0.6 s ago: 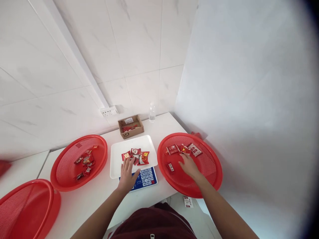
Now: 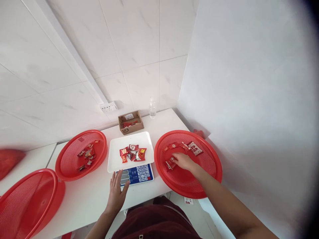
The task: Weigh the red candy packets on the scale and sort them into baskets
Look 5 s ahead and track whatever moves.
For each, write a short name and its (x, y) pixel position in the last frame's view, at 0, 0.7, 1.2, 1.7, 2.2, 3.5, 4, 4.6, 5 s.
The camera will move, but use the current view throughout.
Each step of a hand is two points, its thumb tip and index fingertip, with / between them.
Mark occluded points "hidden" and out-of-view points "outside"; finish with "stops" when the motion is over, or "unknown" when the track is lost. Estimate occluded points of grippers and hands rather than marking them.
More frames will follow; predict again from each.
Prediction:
small red and white candy packet: hidden hidden hidden hidden hidden (91, 210) (94, 213) (120, 215) (112, 203)
left hand: (127, 181)/(123, 170) (130, 182)/(128, 172) (130, 183)/(128, 172) (128, 184)/(127, 173) (117, 186)/(118, 174) (87, 210)/(92, 210) (91, 212)/(94, 214) (121, 221)/(123, 223) (111, 199)/(116, 201)
right hand: (175, 159)/(172, 153) (181, 155)/(179, 148) (177, 152)/(171, 143) (177, 155)/(177, 152) (137, 154)/(140, 146) (91, 212)/(93, 218) (93, 214)/(96, 219) (123, 218)/(123, 224) (131, 197)/(132, 190)

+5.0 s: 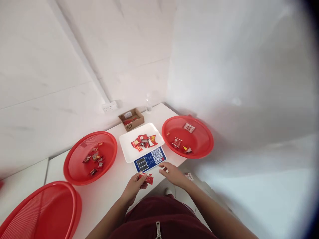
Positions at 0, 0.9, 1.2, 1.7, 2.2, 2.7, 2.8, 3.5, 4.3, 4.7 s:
small red and white candy packet: (148, 178) (123, 195) (122, 197) (121, 198) (123, 194) (124, 194) (125, 193) (125, 194) (128, 186) (131, 186)
left hand: (148, 174)/(148, 178) (120, 192)/(126, 192) (120, 193)/(125, 193) (118, 194)/(124, 196) (121, 191)/(126, 191) (121, 190)/(127, 191) (122, 189)/(127, 191) (123, 190)/(128, 192) (128, 183)/(131, 187) (133, 184)/(136, 187)
right hand: (160, 170)/(157, 167) (147, 154)/(143, 148) (140, 155)/(138, 149) (141, 146)/(139, 141) (140, 146)/(139, 141) (141, 149)/(141, 145) (142, 150)/(141, 145) (147, 146)/(147, 141) (131, 187)/(136, 190) (133, 187)/(140, 193)

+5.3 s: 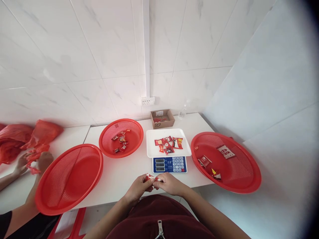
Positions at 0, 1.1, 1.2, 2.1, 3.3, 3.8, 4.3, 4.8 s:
red plastic basket: (70, 179) (70, 179) (70, 179) (70, 179) (70, 179) (64, 181) (92, 154) (110, 136)
red plastic basket: (122, 138) (122, 138) (122, 138) (122, 138) (122, 138) (123, 157) (99, 170) (69, 187)
small red and white candy packet: (152, 178) (140, 184) (140, 185) (144, 185) hidden hidden hidden hidden
left hand: (156, 178)/(156, 182) (141, 180)/(143, 183) (141, 181)/(143, 183) (146, 181)/(147, 185) (131, 158)/(127, 150) (101, 162)/(91, 156) unknown
right hand: (153, 183)/(156, 191) (175, 147)/(176, 142) (176, 147)/(178, 140) (173, 150)/(174, 142) (183, 176)/(179, 175) (179, 175)/(176, 174) stops

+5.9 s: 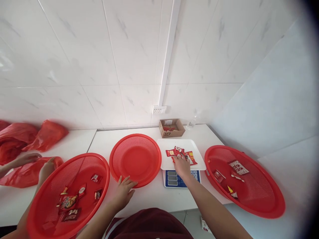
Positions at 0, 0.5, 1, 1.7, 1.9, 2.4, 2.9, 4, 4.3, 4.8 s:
red plastic basket: (135, 160) (135, 158) (139, 157) (143, 157) (142, 158) (141, 159) (139, 159) (138, 158) (139, 158) (139, 156)
red candy packet with gold emblem: (170, 153) (166, 153) (163, 153) (134, 174) (134, 174) (134, 174) (134, 174) (134, 174) (134, 174) hidden
red and yellow candy packet: (191, 157) (191, 157) (191, 157) (190, 156) (186, 155) (126, 152) stops
small orange-red candy: (173, 159) (133, 164) (133, 164) (133, 164) (133, 164) hidden hidden hidden hidden hidden
red candy packet with white circle: hidden hidden hidden (180, 154) (180, 154) (180, 154) (180, 154) (170, 150) (163, 152) (148, 156)
small dark red candy: hidden hidden hidden (181, 163) (181, 163) (180, 164) (177, 159) (136, 145) stops
left hand: (132, 190)/(138, 184) (137, 189)/(141, 181) (144, 188)/(147, 180) (147, 183)/(149, 176) (147, 183)/(149, 175) (146, 184)/(149, 176) (145, 184)/(148, 176) (143, 185)/(148, 177) stops
right hand: (175, 160)/(173, 158) (166, 156)/(163, 148) (166, 154)/(163, 149) (190, 159)/(189, 153) (185, 155)/(184, 148) (186, 167)/(178, 161) (176, 161)/(172, 157) (171, 156)/(168, 155) (179, 154)/(175, 148) (177, 153)/(174, 149)

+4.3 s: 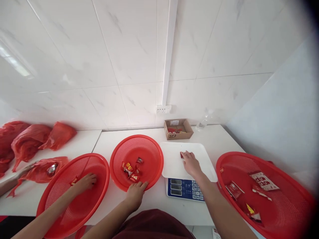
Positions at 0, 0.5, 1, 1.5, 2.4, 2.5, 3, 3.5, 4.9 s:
red plastic basket: (137, 163) (137, 161) (132, 150) stops
red plastic basket: (264, 196) (264, 196) (264, 196) (280, 200) (242, 152) (224, 150) (223, 147) (288, 193) (276, 199)
large white packet with red characters: (264, 181) (264, 181) (264, 181) (264, 181) (209, 145) (205, 145) (168, 149) stops
red, yellow and black snack packet: (253, 212) (253, 212) (253, 212) (253, 212) (227, 162) (222, 159) (190, 162) (190, 162) (167, 176)
red candy packet with white circle: (159, 161) (138, 164) stops
dark red and white candy packet: (183, 155) (181, 157) (124, 147) stops
left hand: (141, 191)/(147, 183) (141, 189)/(147, 181) (136, 172)/(141, 166) (147, 171)/(147, 161) (142, 176)/(142, 165) (140, 178)/(140, 166) (143, 179)/(143, 166) (145, 181)/(146, 167) (174, 181)/(171, 172)
right hand: (184, 161)/(180, 153) (182, 158)/(178, 154) (193, 175)/(187, 172) (258, 209)/(244, 208) (236, 180)/(234, 177) (228, 175)/(228, 172) (235, 178)/(251, 172) (257, 206)/(257, 204) (169, 189)/(166, 174)

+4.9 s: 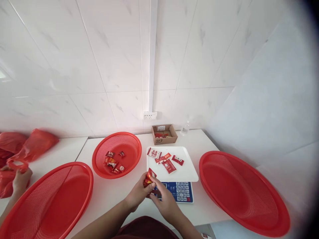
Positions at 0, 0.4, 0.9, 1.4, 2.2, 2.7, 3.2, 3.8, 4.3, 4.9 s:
large white packet with red characters: (154, 153) (154, 153) (154, 153) (154, 153) (154, 153) (154, 153) (154, 153) (154, 153) (147, 173) (154, 196)
red, yellow and black snack packet: (150, 179) (160, 198) (163, 187) (160, 190) (158, 170) stops
square red packet with white edges: (169, 166) (169, 166) (169, 166) (169, 166) (169, 164) (174, 165) (175, 161) stops
left hand: (156, 182)/(155, 175) (163, 197)/(167, 192) (166, 192)/(165, 197) (163, 190)/(162, 192) (147, 180)/(144, 175) (143, 184)/(141, 181) (143, 184)/(142, 181) (139, 186)/(138, 184) (141, 181)/(144, 181) (155, 200)/(151, 196)
right hand: (152, 192)/(150, 177) (164, 187)/(165, 198) (170, 180)/(173, 192) (162, 187)/(163, 193) (169, 167)/(171, 164) (177, 166)/(177, 164) (172, 167)/(169, 165) (157, 157)/(153, 152) (154, 174)/(147, 170) (153, 199)/(154, 199)

